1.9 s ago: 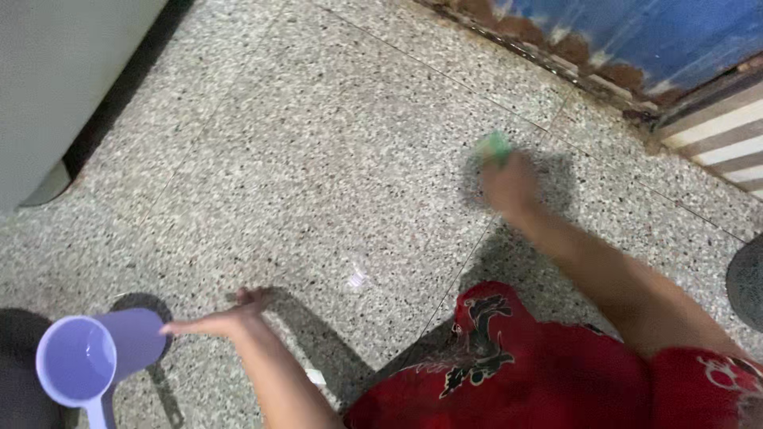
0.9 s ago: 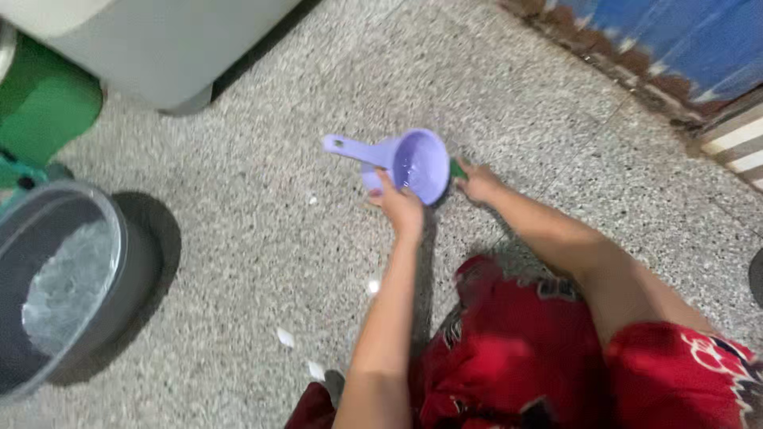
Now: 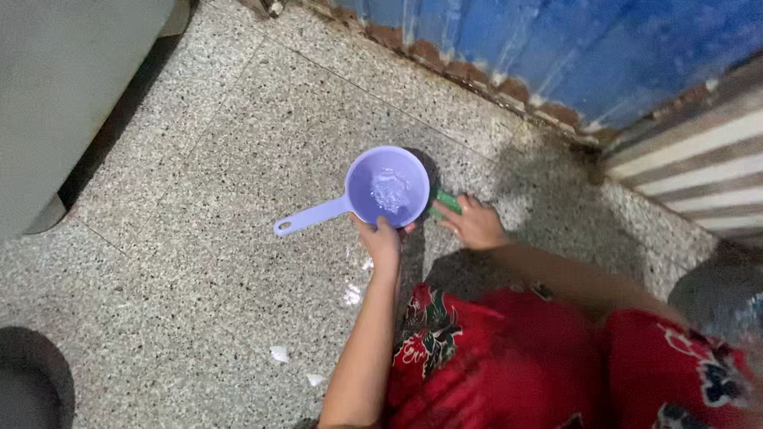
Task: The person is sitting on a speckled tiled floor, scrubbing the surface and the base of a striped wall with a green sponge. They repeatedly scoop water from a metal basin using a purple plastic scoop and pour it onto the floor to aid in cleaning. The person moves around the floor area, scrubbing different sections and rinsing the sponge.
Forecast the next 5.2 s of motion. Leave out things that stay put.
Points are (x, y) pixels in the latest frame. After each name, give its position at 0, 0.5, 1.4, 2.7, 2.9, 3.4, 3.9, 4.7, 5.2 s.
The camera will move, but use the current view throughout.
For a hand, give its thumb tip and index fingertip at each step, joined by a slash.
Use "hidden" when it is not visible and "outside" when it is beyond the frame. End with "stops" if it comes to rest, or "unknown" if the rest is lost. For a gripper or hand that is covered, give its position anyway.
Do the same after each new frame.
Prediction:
purple plastic water scoop: (386, 188) (391, 179) (335, 178) (335, 136) (327, 138) (316, 125) (303, 130) (233, 143) (233, 143)
green scrubbing sponge: (447, 203) (501, 148) (440, 178) (399, 134) (425, 92) (374, 149) (368, 108) (366, 74) (330, 91)
left hand: (382, 218)/(349, 205) (388, 208)/(354, 198) (341, 203)/(309, 196) (349, 168)/(307, 174) (341, 172)/(301, 175) (337, 159)/(317, 154) (325, 163)/(296, 160) (323, 183)/(290, 182) (324, 180)/(291, 178)
right hand: (445, 221)/(447, 199) (493, 161)/(501, 151) (450, 168)/(460, 157) (401, 139)/(405, 125) (418, 111)/(422, 101) (371, 153)/(374, 140) (368, 121)/(378, 112) (364, 93)/(359, 72) (326, 97)/(339, 80)

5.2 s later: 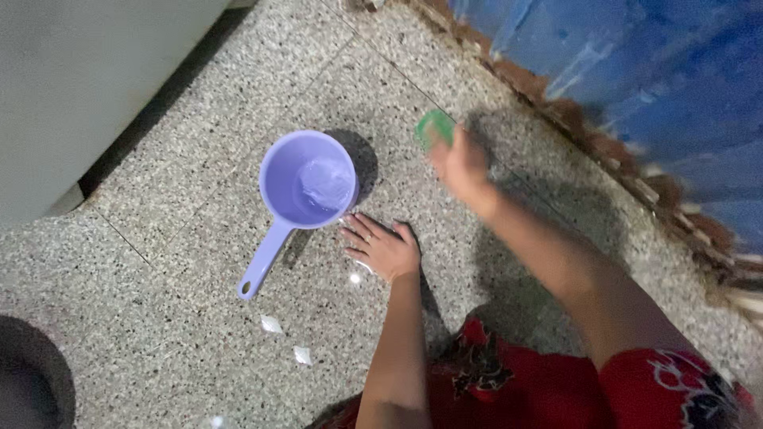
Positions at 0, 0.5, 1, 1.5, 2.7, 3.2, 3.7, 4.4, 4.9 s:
purple plastic water scoop: (308, 180) (308, 180) (308, 180) (308, 180) (308, 180) (323, 189) (193, 281) (201, 293) (209, 237)
green scrubbing sponge: (435, 130) (438, 104) (431, 78) (390, 99) (450, 115) (406, 210) (355, 263) (285, 336) (318, 206)
left hand: (396, 225)/(357, 215) (396, 224)/(356, 214) (397, 225)/(358, 216) (396, 223)/(357, 215) (390, 220)/(351, 215) (324, 211)/(300, 197) (256, 276)/(200, 284) (249, 288)/(203, 300) (264, 251)/(215, 263)
right hand: (428, 137)/(448, 119) (436, 105)/(436, 95) (421, 93)/(431, 96) (392, 116)/(399, 93) (434, 132)/(447, 130) (408, 234)/(395, 209) (324, 240)/(319, 220) (302, 307)/(290, 299) (324, 215)/(327, 211)

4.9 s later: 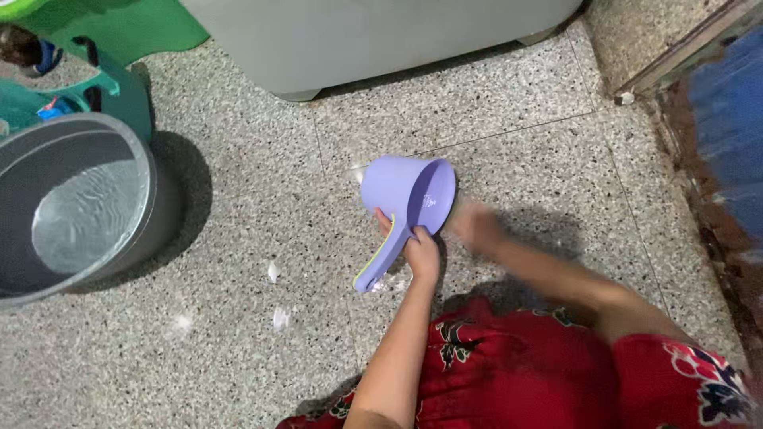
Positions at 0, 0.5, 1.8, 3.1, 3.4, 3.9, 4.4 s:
purple plastic water scoop: (409, 193) (408, 179) (392, 155) (344, 187) (341, 188) (334, 177) (266, 214)
green scrubbing sponge: (454, 218) (502, 144) (502, 126) (465, 131) (424, 162) (407, 149) (390, 137)
left hand: (415, 227)/(376, 211) (413, 212)/(406, 210) (399, 188)/(387, 194) (357, 218)/(327, 215) (354, 216)/(329, 216) (351, 204)/(312, 203) (281, 232)/(283, 230)
right hand: (455, 228)/(458, 226) (497, 159)/(509, 161) (474, 147)/(490, 145) (449, 147)/(457, 146) (423, 172)/(423, 166) (372, 201)/(378, 192) (383, 154)/(390, 145)

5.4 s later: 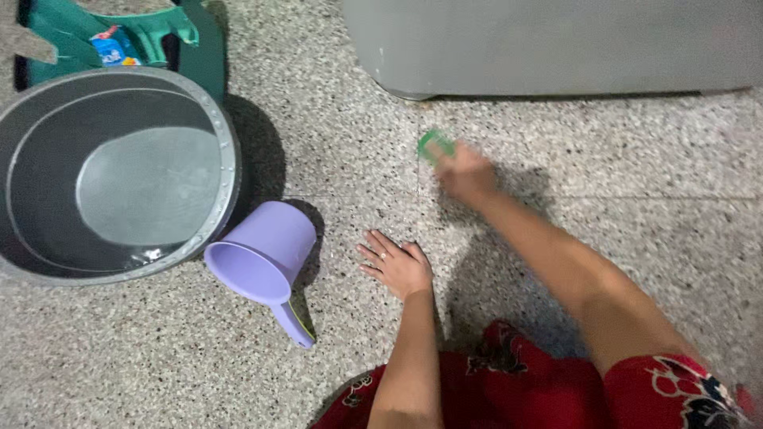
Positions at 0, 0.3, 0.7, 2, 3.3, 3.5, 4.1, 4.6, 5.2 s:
purple plastic water scoop: (263, 253) (263, 253) (263, 253) (263, 253) (263, 253) (263, 253) (259, 251) (58, 224) (180, 159)
green scrubbing sponge: (436, 148) (403, 148) (395, 160) (405, 111) (395, 193) (421, 160) (399, 211) (401, 206) (403, 202)
left hand: (405, 245)/(372, 232) (404, 242)/(371, 230) (404, 243)/(372, 231) (406, 243)/(373, 230) (402, 243)/(369, 228) (396, 243)/(368, 232) (278, 261)/(287, 243) (102, 230)/(41, 250) (173, 177)/(129, 171)
right hand: (440, 170)/(437, 141) (406, 149)/(424, 137) (393, 159)/(412, 155) (397, 139)/(403, 115) (402, 201)/(411, 185) (415, 170)/(432, 171) (407, 237)/(390, 211) (407, 234)/(392, 200) (411, 230)/(396, 192)

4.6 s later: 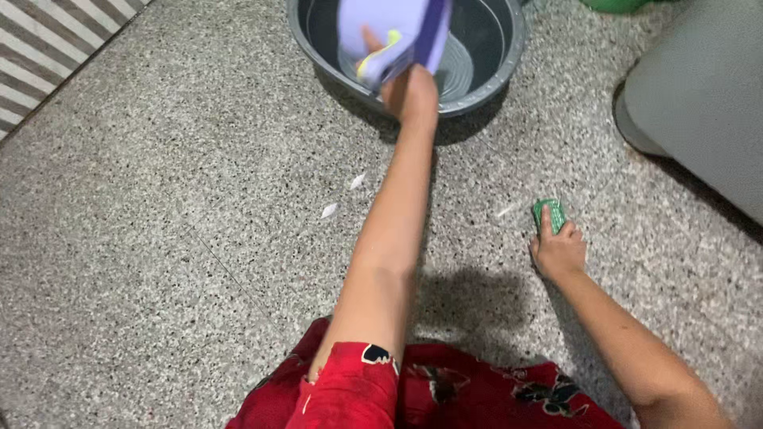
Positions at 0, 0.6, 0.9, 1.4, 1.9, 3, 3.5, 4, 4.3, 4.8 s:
purple plastic water scoop: (393, 29) (451, 57) (453, 25) (373, 147) (276, 173) (209, 124) (209, 124) (222, 120) (252, 118) (269, 88)
green scrubbing sponge: (550, 217) (551, 216) (550, 214) (447, 204) (353, 203) (303, 111) (296, 138) (282, 177) (270, 185) (283, 185)
left hand: (408, 54)/(365, 36) (433, 65)/(413, 39) (429, 55)/(439, 55) (387, 173)/(340, 152) (290, 197)/(270, 203) (251, 174)/(228, 176) (253, 176)/(232, 176) (224, 165)/(214, 162) (236, 149)/(237, 155) (232, 118)/(237, 122)
right hand: (533, 240)/(546, 207) (537, 241)/(552, 204) (535, 238)/(551, 202) (436, 187)/(444, 167) (368, 224)/(357, 204) (300, 133)/(300, 123) (291, 149)/(304, 133) (280, 193)/(279, 170) (268, 200)/(268, 178) (276, 200)/(282, 188)

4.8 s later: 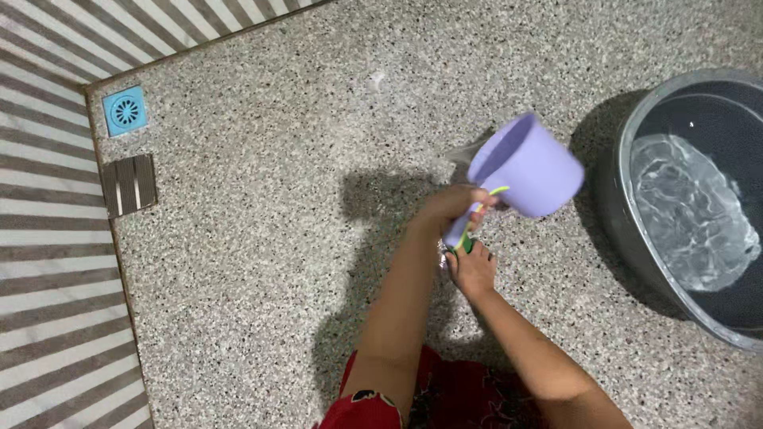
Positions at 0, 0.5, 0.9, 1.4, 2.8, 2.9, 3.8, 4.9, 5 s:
purple plastic water scoop: (526, 166) (686, 147) (639, 160) stops
green scrubbing sponge: (463, 244) (476, 184) (462, 145) (417, 90) (340, 33) outside (320, 48) outside (312, 35)
left hand: (493, 202)/(490, 203) (682, 204)/(668, 181) (446, 141)/(442, 128) (317, 147)/(303, 130) (321, 152)/(299, 136) stops
right hand: (449, 257)/(457, 244) (470, 202)/(471, 178) (456, 157)/(458, 137) (404, 110)/(414, 97) (345, 41)/(345, 31) (374, 13)/outside (326, 49)/(335, 61) (361, 16)/outside (314, 51)/(326, 41)

